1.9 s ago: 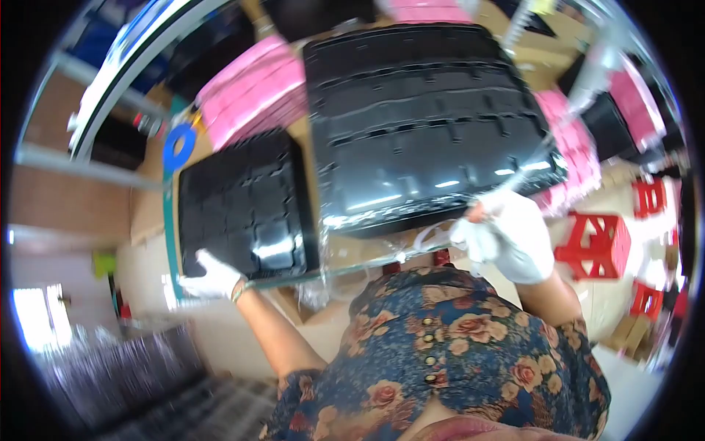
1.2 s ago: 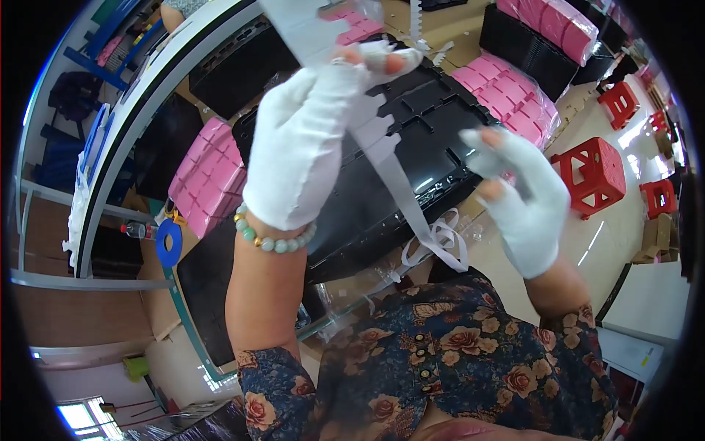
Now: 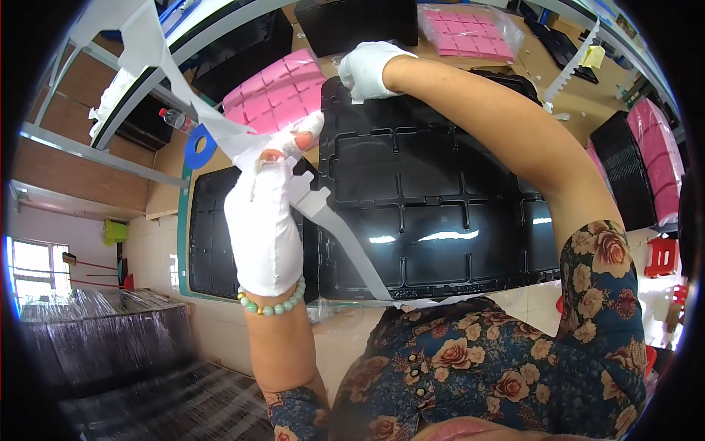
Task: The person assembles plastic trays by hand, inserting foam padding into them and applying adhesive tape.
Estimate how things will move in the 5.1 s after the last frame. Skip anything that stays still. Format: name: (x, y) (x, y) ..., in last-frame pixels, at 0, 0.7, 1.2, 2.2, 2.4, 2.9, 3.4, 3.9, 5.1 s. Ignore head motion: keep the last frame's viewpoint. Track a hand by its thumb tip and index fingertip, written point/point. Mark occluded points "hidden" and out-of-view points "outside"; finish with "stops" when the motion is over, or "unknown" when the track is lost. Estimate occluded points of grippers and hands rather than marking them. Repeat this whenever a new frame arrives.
long white adhesive tab strip: (248, 149) (261, 112) (273, 135) (260, 120) (274, 112) (394, 112) (361, 87) (476, 69) (476, 69)
small white tape tab: (357, 98) (414, 64) stops
small white tape tab: hidden hidden (475, 95) hidden hidden (550, 86) stops
small white tape tab: hidden hidden hidden (406, 197) (409, 194) (455, 194) stops
small white tape tab: hidden hidden hidden hidden hidden (431, 136) (536, 164) (544, 181) (534, 184)
left hand: (265, 147)/(299, 140) (279, 105)/(309, 91) (292, 131)/(323, 116) (282, 113)/(328, 101) (299, 110)/(341, 99) (420, 155)/(417, 134) (415, 181)/(411, 151) (490, 293)/(511, 284) (511, 227)/(510, 201)
right hand: (361, 95)/(359, 88) (404, 101)/(405, 95) (480, 94)/(482, 91) (409, 190)/(410, 180) (415, 183)/(414, 176) (446, 146)/(445, 126) (549, 168)/(552, 165) (558, 169)/(557, 169) (547, 196)/(540, 186)

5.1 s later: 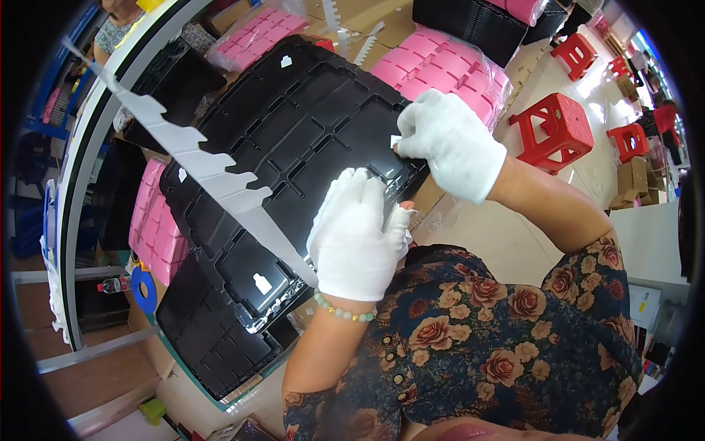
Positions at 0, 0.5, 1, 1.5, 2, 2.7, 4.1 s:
left hand: (399, 208)/(378, 185) (401, 204)/(376, 192) (395, 211)/(375, 196) (355, 185)/(323, 145) (217, 378)/(233, 381) (246, 250)/(222, 222) (216, 310)/(212, 304)
right hand: (418, 141)/(403, 138) (419, 142)/(402, 141) (403, 140)/(402, 140) (373, 153)/(368, 153) (302, 69)/(286, 78) (293, 75)/(292, 74) (211, 150)/(214, 145)

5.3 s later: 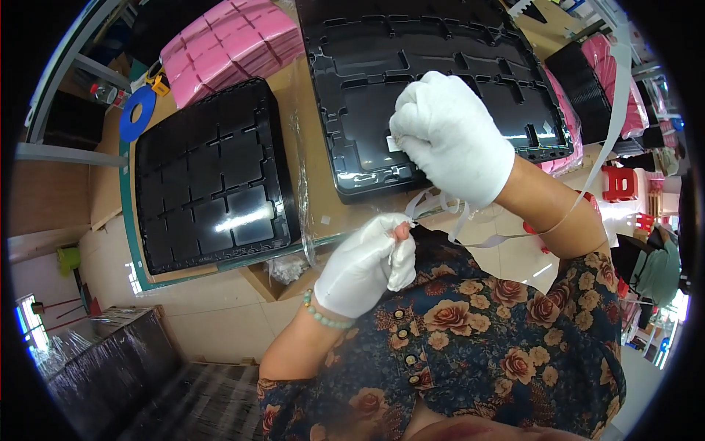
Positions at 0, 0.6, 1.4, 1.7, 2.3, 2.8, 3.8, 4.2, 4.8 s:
long white adhesive tab strip: (620, 99) (620, 99) (620, 99) (620, 99) hidden (115, 113) hidden hidden (27, 184)
pink foam sheet with cross cutouts: (564, 121) (564, 121) (564, 121) (564, 121) (508, 91) (509, 83) (477, 20) (408, 34) (379, 41)
small white tape tab: (393, 143) (389, 122) hidden hidden hidden hidden hidden hidden hidden
left hand: (391, 226)/(411, 234) (375, 209)/(389, 213) (240, 279)/(240, 274) (191, 281)/(180, 287) unknown
right hand: (411, 132)/(407, 132) (399, 115)/(396, 111) (441, 218)/(438, 213) (528, 162)/(525, 167) (486, 143)/(487, 142) (517, 106)/(512, 99) outside (209, 52)/(211, 59) outside

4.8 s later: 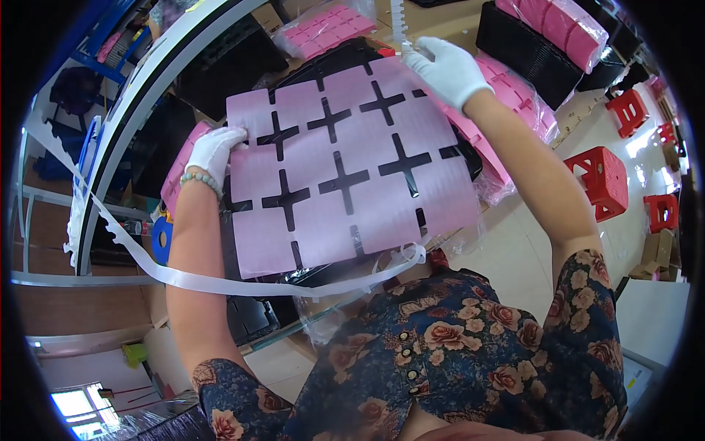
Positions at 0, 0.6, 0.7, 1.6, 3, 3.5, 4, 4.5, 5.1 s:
long white adhesive tab strip: (138, 254) (138, 254) (138, 254) (138, 254) (138, 254) (270, 209) (415, 120) (353, 185) (184, 252)
black plastic tray: (347, 171) (347, 171) (347, 171) (347, 171) (309, 178) (303, 177) (259, 192) (131, 275) (216, 293)
pink foam sheet with cross cutouts: (342, 165) (315, 166) (313, 165) (319, 165) (305, 174) (298, 175) (261, 187) hidden hidden
left hand: (239, 127)/(244, 131) (205, 156)/(207, 157) (207, 163)/(204, 164) (191, 164)/(182, 151) (304, 302)/(265, 266) (320, 249)/(313, 244) (308, 257)/(289, 248) (144, 316)/(142, 319) (218, 336)/(209, 353)
right hand: (401, 51)/(411, 47) (359, 47)/(343, 30) (349, 49)/(337, 32) (328, 51)/(322, 25) (433, 228)/(411, 172) (328, 299)/(292, 269) (494, 154)/(451, 97) (503, 169)/(470, 117) (312, 247)/(291, 183)

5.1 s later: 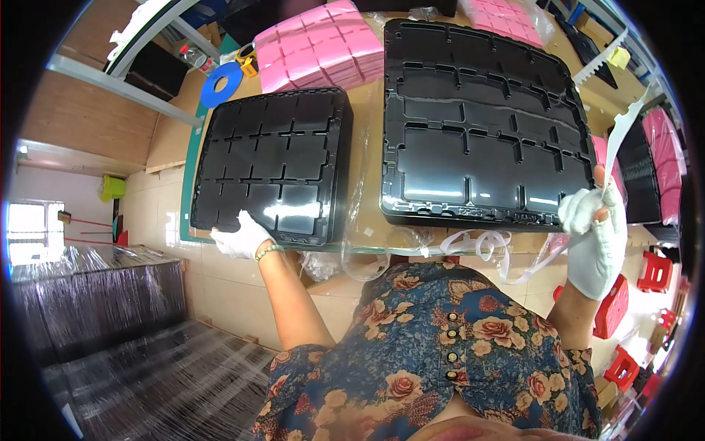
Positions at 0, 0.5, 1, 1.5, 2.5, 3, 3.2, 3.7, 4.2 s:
long white adhesive tab strip: (611, 154) (638, 185) (622, 169) (566, 89) (474, 41) (446, 30) (452, 28) (460, 28) (437, 34)
black plastic tray: (273, 163) (356, 174) (332, 146) stops
small white tape tab: hidden hidden hidden (601, 165) (592, 86) stops
small white tape tab: hidden hidden hidden hidden (550, 86) (497, 36) (469, 45) (492, 45) (518, 47)
left hand: (241, 211)/(217, 225) (310, 180)/(276, 176) (644, 161)/(635, 169) (599, 102)/(590, 103) (521, 39)/(511, 43) (498, 33)/(492, 40) (499, 38)/(494, 47) (505, 34)/(495, 39) (517, 54)/(511, 61)
right hand: (607, 212)/(593, 160) (587, 225)/(574, 198) (578, 237)/(576, 214) (592, 169)/(593, 171) (539, 79)/(524, 84) (489, 34)/(482, 32) (467, 40)/(459, 36) (486, 42)/(473, 42) (559, 133)/(553, 126)

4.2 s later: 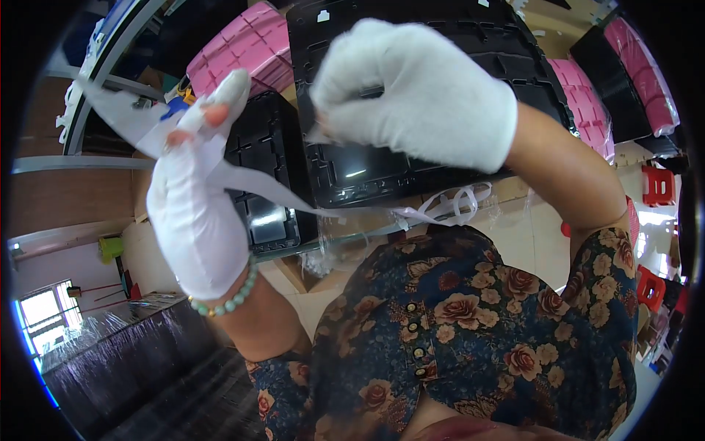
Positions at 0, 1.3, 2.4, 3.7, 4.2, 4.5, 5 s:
long white adhesive tab strip: (160, 135) (280, 55) (261, 25) stops
small white tape tab: (318, 135) (399, 145) stops
small white tape tab: hidden hidden (528, 125) (528, 125) (518, 130) (516, 158) hidden
left hand: (174, 132)/(219, 102) (331, 116)/(331, 95) (497, 245)/(516, 222) (510, 187)/(503, 169) (508, 189)/(502, 167) (507, 176)/(496, 104) (434, 148)/(437, 102)
right hand: (328, 127)/(331, 116) (462, 115)/(474, 109) (558, 114)/(557, 116) (544, 144)/(534, 139) (537, 129)/(536, 130) (543, 156)/(546, 155) (485, 7)/(469, 2)

